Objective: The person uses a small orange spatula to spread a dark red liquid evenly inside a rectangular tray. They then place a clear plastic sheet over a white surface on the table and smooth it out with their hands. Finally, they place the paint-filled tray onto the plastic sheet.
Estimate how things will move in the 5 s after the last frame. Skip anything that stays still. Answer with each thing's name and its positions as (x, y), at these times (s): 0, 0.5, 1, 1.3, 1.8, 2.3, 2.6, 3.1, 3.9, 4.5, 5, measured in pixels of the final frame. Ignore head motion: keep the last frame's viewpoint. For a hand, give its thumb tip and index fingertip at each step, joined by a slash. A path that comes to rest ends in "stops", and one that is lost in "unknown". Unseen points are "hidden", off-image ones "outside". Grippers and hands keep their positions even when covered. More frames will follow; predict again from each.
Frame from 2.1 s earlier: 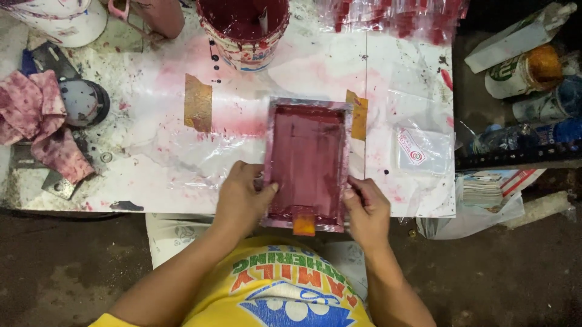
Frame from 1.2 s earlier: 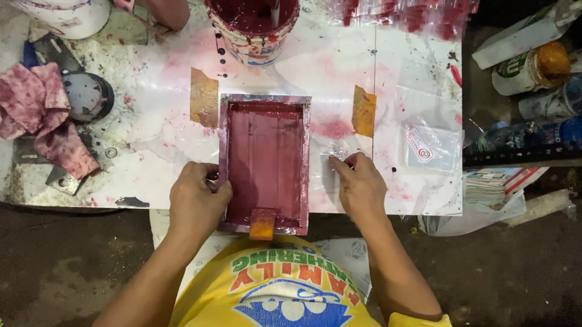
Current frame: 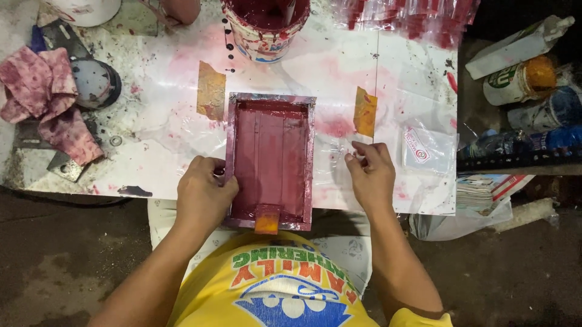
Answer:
rectangular tray with dark red paint: (270, 162) (312, 158) (326, 160) (327, 159) (335, 157) stops
left hand: (232, 181)/(223, 170) (275, 174)/(267, 162) (288, 174)/(281, 162) (290, 174)/(283, 162) (299, 174)/(296, 162) (296, 178)/(294, 164) stops
right hand: (350, 157)/(353, 146) (357, 186)/(350, 186) (368, 190)/(363, 183) (367, 190)/(363, 182) (376, 189)/(371, 182) (373, 189)/(367, 183) stops

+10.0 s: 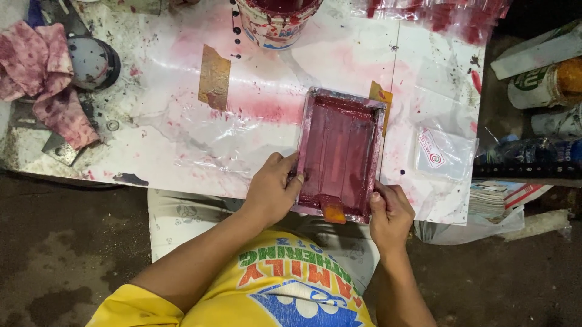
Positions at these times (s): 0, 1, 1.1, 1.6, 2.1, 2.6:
left hand: (301, 178)/(298, 162) (301, 176)/(296, 159) (300, 177)/(294, 154) (301, 175)/(302, 152) (306, 161)/(303, 163) (307, 160)/(309, 147)
right hand: (375, 192)/(372, 183) (372, 190)/(371, 182) (372, 191)/(372, 183) (373, 186)/(371, 175) (366, 171)/(372, 176) (371, 173)/(371, 171)

